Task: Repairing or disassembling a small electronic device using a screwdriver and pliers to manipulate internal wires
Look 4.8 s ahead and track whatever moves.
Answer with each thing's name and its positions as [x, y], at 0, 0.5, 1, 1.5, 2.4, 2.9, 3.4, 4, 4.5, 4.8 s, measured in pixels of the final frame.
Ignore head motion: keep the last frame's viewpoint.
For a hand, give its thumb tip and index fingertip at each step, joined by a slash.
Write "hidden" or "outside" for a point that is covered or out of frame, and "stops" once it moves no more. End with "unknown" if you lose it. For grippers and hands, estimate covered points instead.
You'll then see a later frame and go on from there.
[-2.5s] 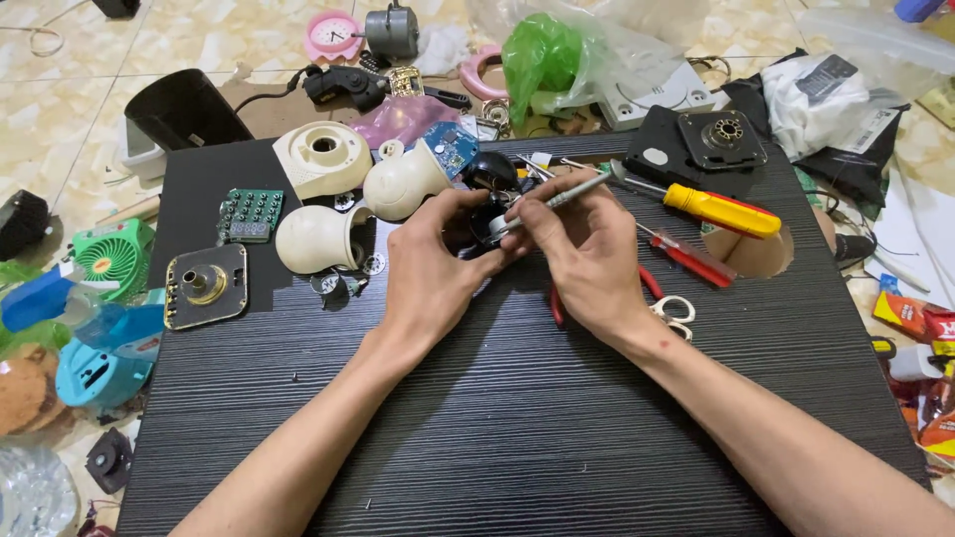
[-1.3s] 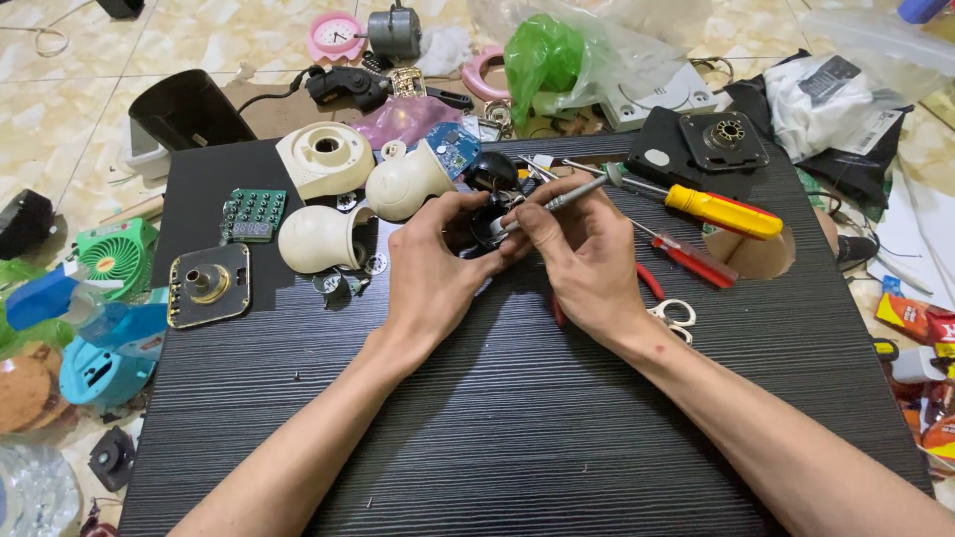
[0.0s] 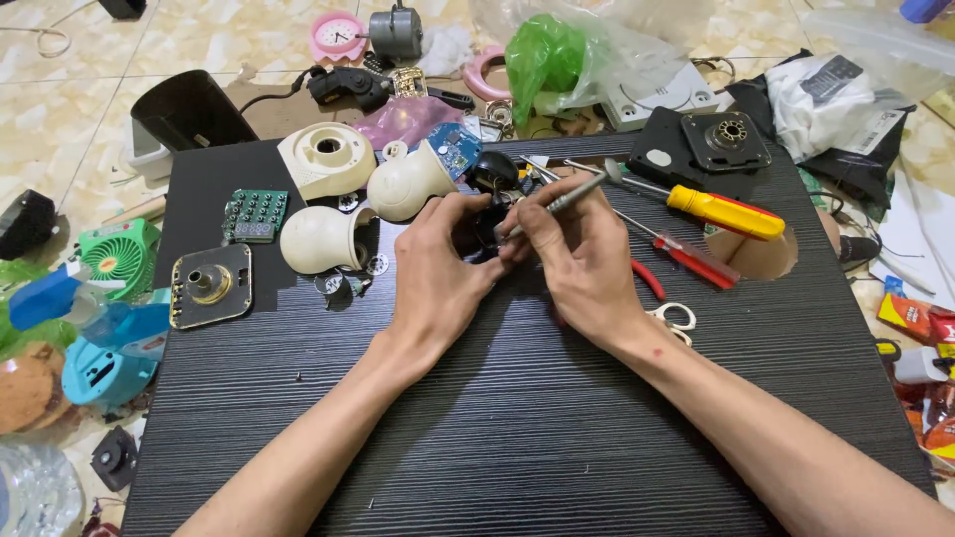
grey precision screwdriver: [561, 201] [548, 274] [580, 230] [582, 238] [575, 260] [583, 229] [558, 299] [583, 225] [577, 222] [567, 220]
right hand: [525, 205]/[526, 208] [503, 264]/[506, 261] [522, 231]/[532, 227] [521, 237]/[539, 235] [518, 250]/[535, 251] [521, 230]/[537, 232] [519, 273]/[519, 283] [527, 227]/[541, 229] [526, 229]/[539, 230] [511, 234]/[524, 235]

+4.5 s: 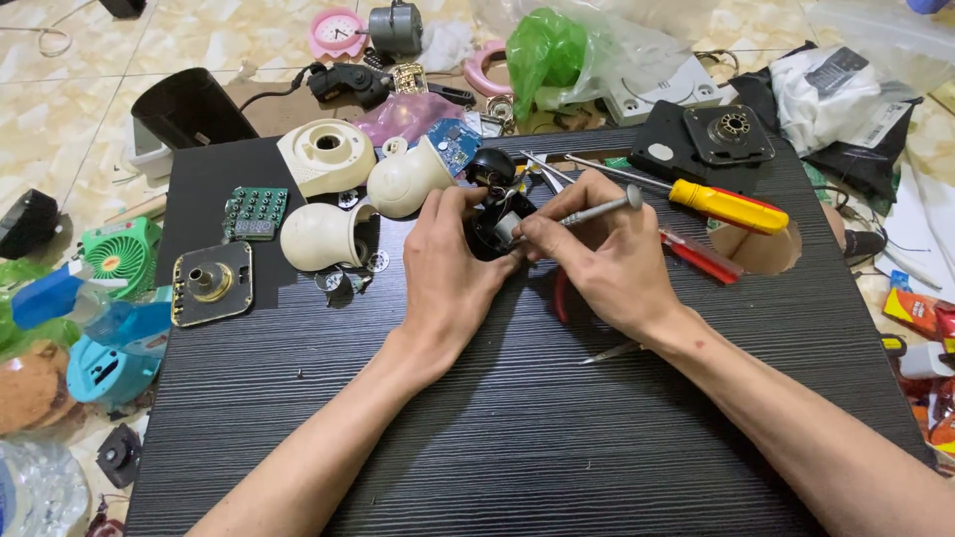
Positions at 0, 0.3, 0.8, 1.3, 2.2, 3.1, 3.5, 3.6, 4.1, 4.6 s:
grey precision screwdriver: [579, 216] [569, 215] [572, 206] [562, 209] [572, 215] [578, 211] [573, 226] [572, 236] [581, 221] [578, 213]

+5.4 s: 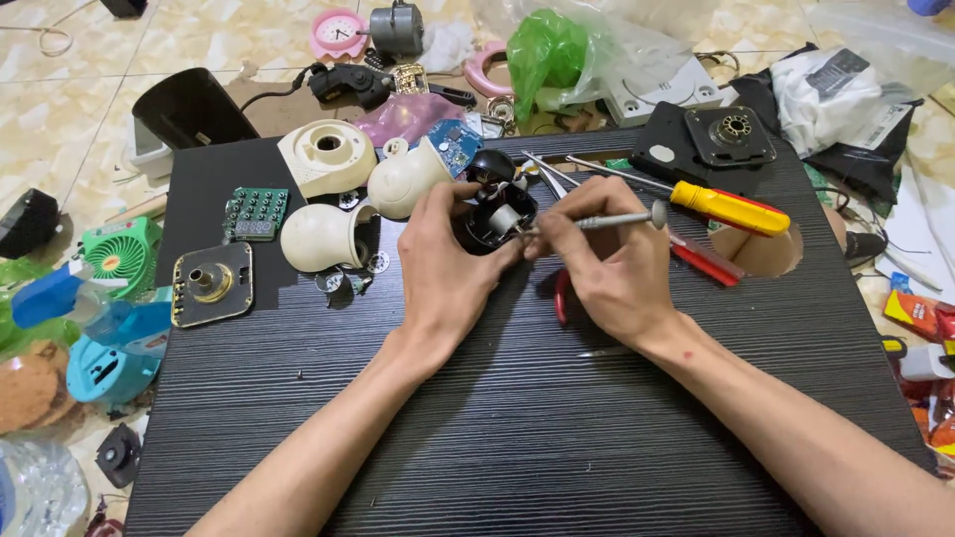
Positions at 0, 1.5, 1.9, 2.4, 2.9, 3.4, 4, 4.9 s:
grey precision screwdriver: [594, 222] [618, 193] [589, 205] [609, 184] [575, 192] [535, 180] [529, 177] [516, 179]
left hand: [523, 245]/[477, 191] [527, 250]/[486, 195] [497, 259]/[493, 195] [535, 261]/[482, 189] [538, 255]/[504, 172] [505, 263]/[498, 183] [504, 260]/[497, 190] [505, 262]/[500, 196]
right hand: [533, 218]/[544, 231] [584, 178]/[596, 182] [555, 207]/[573, 186] [572, 191]/[604, 163] [542, 213]/[593, 125] [513, 207]/[568, 98] [509, 214]/[556, 122] [502, 204]/[528, 138]

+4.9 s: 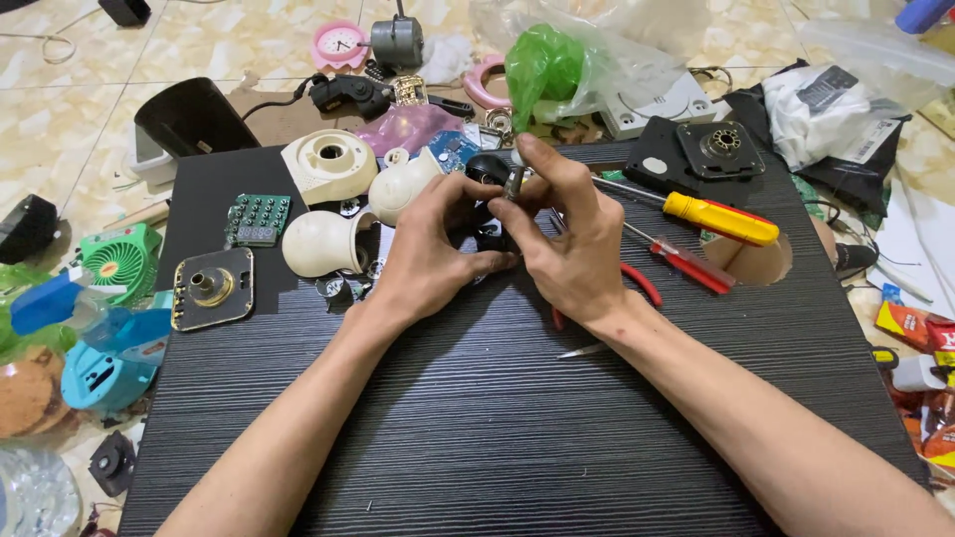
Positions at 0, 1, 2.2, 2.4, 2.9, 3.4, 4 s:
grey precision screwdriver: [513, 182] [513, 182] [518, 185] [525, 182] [528, 185] stops
right hand: [500, 207]/[525, 142] [492, 203]/[528, 137] [497, 190]/[530, 136] [514, 192]/[542, 131] [504, 200]/[541, 138] [520, 206]/[534, 138] [511, 207]/[533, 144]

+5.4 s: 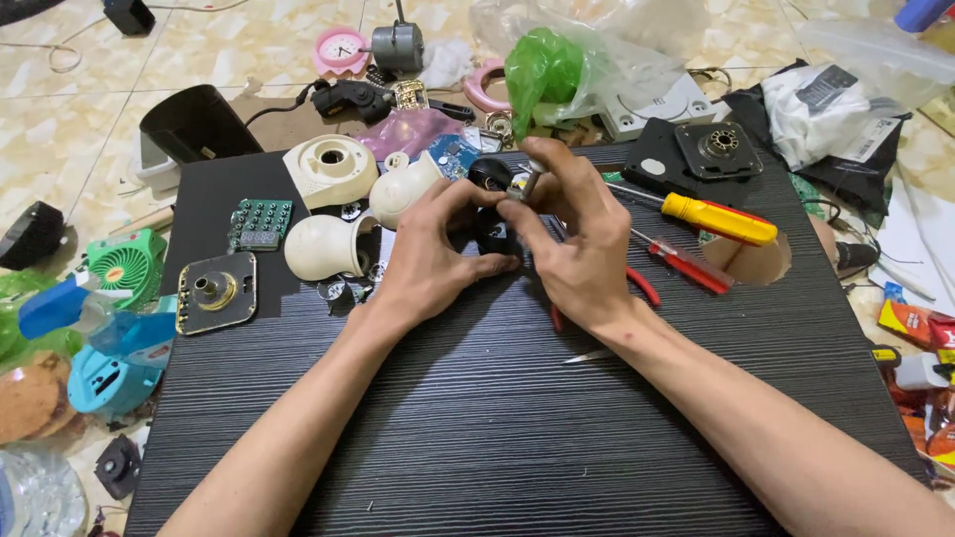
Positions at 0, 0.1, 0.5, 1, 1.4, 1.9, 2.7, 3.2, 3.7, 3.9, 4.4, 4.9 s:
grey precision screwdriver: [525, 189] [525, 190] [527, 189] [529, 193] [532, 194] [528, 190] [534, 197] [567, 190] [557, 186] [561, 170] hidden hidden
black plastic motor housing: [480, 231] [479, 232] [480, 229] [483, 232] [487, 231] [483, 234] [486, 233] [489, 225] [490, 213] [489, 220] [479, 237] [450, 226]
small silver stepper motor: hidden hidden hidden hidden hidden hidden hidden hidden hidden hidden [497, 224] [521, 211]
left hand: [512, 264]/[500, 202] [514, 264]/[503, 201] [514, 264]/[503, 198] [513, 264]/[501, 199] [511, 265]/[498, 198] [512, 266]/[500, 199] [509, 267]/[498, 198] [516, 258]/[494, 177] [476, 196]/[492, 169] [485, 216]/[492, 178] [519, 266]/[499, 179] [476, 250]/[461, 175]
right hand: [503, 200]/[530, 137] [508, 200]/[529, 138] [506, 201]/[531, 138] [517, 206]/[536, 144] [525, 206]/[547, 135] [511, 207]/[538, 132] [525, 207]/[556, 129] [574, 184]/[615, 112] [554, 201]/[552, 128] [547, 210]/[517, 197] [502, 236]/[514, 231] [538, 225]/[533, 221]

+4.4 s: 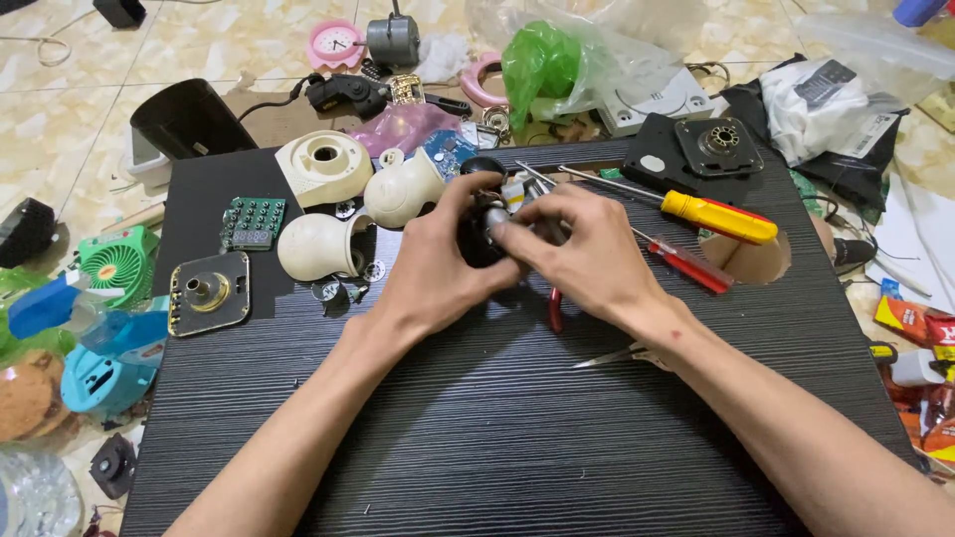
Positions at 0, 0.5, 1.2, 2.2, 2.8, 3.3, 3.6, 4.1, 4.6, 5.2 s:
black plastic motor housing: [479, 236] [449, 224] [451, 228] [452, 239] [449, 240] [449, 232] [451, 232] stops
small silver stepper motor: [497, 222] [521, 209] [506, 255] [490, 244] [483, 237] [485, 235] [487, 232] [492, 237] [487, 230] [476, 229]
left hand: [519, 265]/[499, 177] [475, 249]/[460, 172] [481, 243]/[484, 207] [458, 236]/[478, 225] [455, 237]/[469, 227] [461, 234]/[464, 214] [460, 233]/[463, 217] [469, 233]/[465, 212] [480, 235]/[485, 198] [481, 236]/[494, 209]
right hand: [502, 235]/[514, 229] [538, 224]/[533, 220] [501, 224]/[489, 206] [508, 231]/[481, 222] [498, 236]/[488, 232] [489, 249]/[488, 232] [496, 244]/[494, 238] [502, 245]/[491, 235] [499, 229]/[491, 223] [502, 217]/[481, 212]

